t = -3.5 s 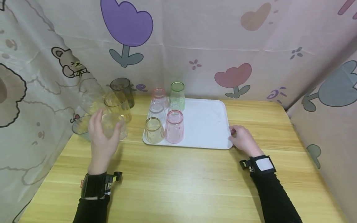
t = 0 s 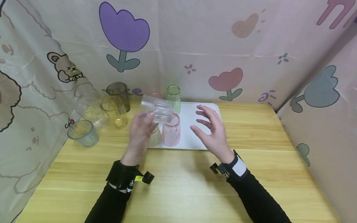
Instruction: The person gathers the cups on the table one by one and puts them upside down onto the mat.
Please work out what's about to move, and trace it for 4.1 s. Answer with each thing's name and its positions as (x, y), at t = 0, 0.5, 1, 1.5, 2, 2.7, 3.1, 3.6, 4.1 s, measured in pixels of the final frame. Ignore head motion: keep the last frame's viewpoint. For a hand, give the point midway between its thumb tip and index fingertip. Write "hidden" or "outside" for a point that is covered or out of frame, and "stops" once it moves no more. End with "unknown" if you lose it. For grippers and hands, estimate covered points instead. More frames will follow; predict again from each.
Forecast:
short clear ribbed glass: (157, 110) (181, 114) (187, 111) (192, 100) (197, 94) (193, 101) (190, 104) stops
left hand: (152, 113) (175, 116) (179, 116) (145, 116) (134, 127) (141, 135) stops
right hand: (198, 117) (192, 119) (196, 116) (203, 101) (202, 90) (195, 96) (192, 98) (189, 99) (195, 94)

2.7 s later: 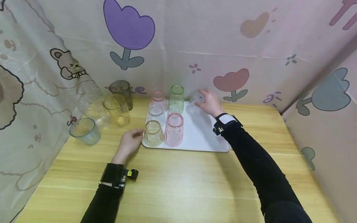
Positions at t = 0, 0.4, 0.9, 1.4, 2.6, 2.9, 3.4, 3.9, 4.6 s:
left hand: (144, 134) (143, 135) (143, 135) (143, 135) (142, 135) (135, 131) (106, 125) (76, 130) (82, 129)
right hand: (199, 96) (196, 98) (193, 99) (200, 94) (231, 119) (232, 128) (233, 134) stops

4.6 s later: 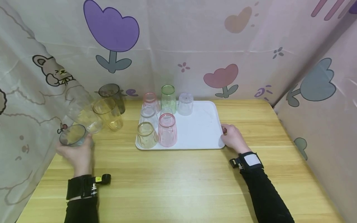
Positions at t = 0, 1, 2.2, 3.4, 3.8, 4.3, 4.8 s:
blue glass: (75, 136) (83, 137) (139, 119) (174, 120) (184, 107) (195, 99) (191, 112)
left hand: (72, 136) (78, 137) (132, 115) (167, 117) (142, 115) (124, 124) (130, 136)
right hand: (227, 131) (227, 131) (199, 120) (183, 125) (194, 111) (202, 95) (193, 105)

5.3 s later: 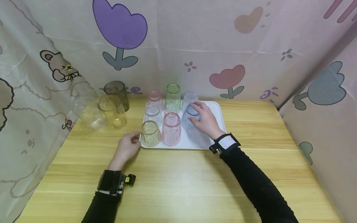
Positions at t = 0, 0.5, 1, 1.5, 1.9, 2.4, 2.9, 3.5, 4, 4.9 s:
left hand: (140, 138) (139, 138) (140, 138) (140, 138) (139, 138) (139, 138) (137, 133) (113, 117) (110, 114) (112, 113)
right hand: (192, 110) (189, 113) (190, 109) (204, 103) (219, 107) (231, 120) (231, 128) stops

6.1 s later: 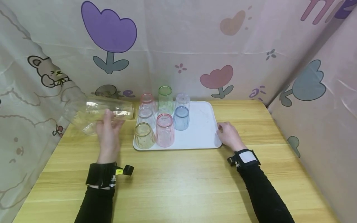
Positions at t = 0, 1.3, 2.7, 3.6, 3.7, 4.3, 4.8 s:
tall amber glass: (109, 109) (154, 108) (183, 102) (196, 123) (194, 127) (188, 131) (186, 132)
left hand: (109, 111) (151, 110) (134, 116) (130, 135) (131, 136) (133, 139) unknown
right hand: (221, 127) (174, 115) (202, 101) (199, 114) (196, 117) (188, 123) (185, 123)

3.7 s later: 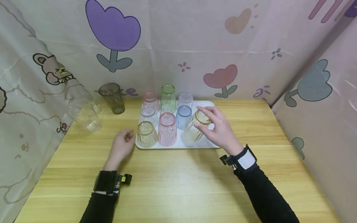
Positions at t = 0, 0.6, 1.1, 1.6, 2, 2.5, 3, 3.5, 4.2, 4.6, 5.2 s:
tall amber glass: (197, 126) (191, 131) stops
right hand: (199, 117) (191, 123) (187, 122) (190, 121) (210, 113) (223, 120) (227, 130) (227, 133) stops

